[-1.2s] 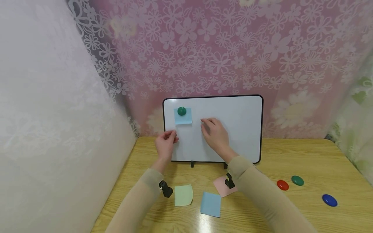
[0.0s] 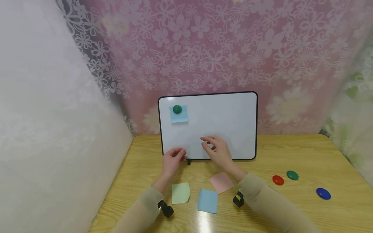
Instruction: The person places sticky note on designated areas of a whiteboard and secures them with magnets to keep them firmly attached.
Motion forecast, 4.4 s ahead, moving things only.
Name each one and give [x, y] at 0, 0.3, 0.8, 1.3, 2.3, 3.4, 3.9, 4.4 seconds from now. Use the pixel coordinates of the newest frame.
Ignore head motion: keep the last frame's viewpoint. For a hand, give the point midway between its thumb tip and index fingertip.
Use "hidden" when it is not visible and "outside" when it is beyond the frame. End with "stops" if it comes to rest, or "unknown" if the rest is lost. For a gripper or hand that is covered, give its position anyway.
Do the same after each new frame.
left hand: [189, 149] [194, 152] [195, 157] [196, 161] [196, 164] [193, 167] [191, 169] [190, 171]
right hand: [205, 141] [205, 147] [211, 149] [217, 151] [229, 153] [246, 157] [256, 159] [265, 161]

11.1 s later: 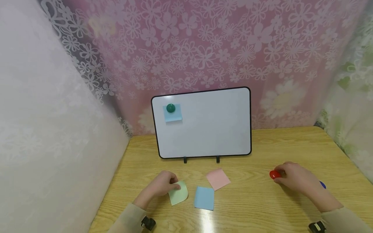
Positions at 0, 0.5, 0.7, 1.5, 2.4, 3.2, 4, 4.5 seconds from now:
light green sticky note: [178, 193] [178, 192] [177, 191] [176, 188] [177, 186] [179, 181] [181, 173] [183, 170]
red round magnet: [275, 175] [275, 175] [275, 175] [275, 175] [273, 175] [266, 170] [257, 166] [251, 162]
left hand: [183, 186] [182, 184] [182, 183] [180, 181] [180, 178] [181, 173] [182, 167] [184, 164]
right hand: [278, 175] [278, 176] [278, 176] [277, 177] [275, 176] [267, 171] [259, 166] [254, 163]

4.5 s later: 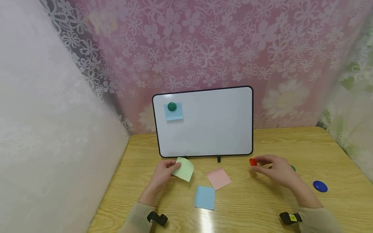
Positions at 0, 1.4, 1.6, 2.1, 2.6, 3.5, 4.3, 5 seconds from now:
light green sticky note: [184, 169] [191, 162] [193, 160] [194, 156] [200, 150] [199, 138] [203, 131] [203, 124]
red round magnet: [253, 162] [242, 158] [240, 156] [235, 155] [228, 150] [221, 138] [218, 127] [211, 121]
left hand: [185, 163] [191, 156] [193, 156] [194, 152] [199, 146] [199, 134] [202, 127] [202, 120]
right hand: [256, 163] [245, 158] [244, 157] [239, 157] [231, 152] [224, 140] [220, 129] [215, 123]

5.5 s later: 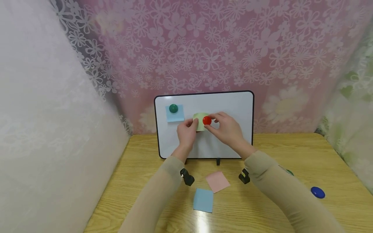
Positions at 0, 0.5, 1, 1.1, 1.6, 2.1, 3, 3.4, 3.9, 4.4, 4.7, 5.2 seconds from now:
light green sticky note: [202, 122] [201, 119] [199, 116] [198, 115] stops
red round magnet: [207, 120] [205, 114] [202, 110] [201, 110] [200, 107] [198, 106] stops
left hand: [201, 119] [200, 115] [198, 112] stops
right hand: [211, 122] [209, 115] [206, 111] [205, 111] [204, 108] [202, 107] stops

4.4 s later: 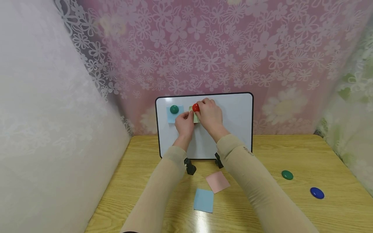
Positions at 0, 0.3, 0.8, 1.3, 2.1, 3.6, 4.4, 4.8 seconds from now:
left hand: [196, 111] [196, 111] [196, 111] [199, 118] [201, 128] [211, 165] [204, 181] [203, 190]
right hand: [201, 108] [201, 109] [201, 109] [204, 109] [213, 123] [235, 146] [281, 160] [308, 171]

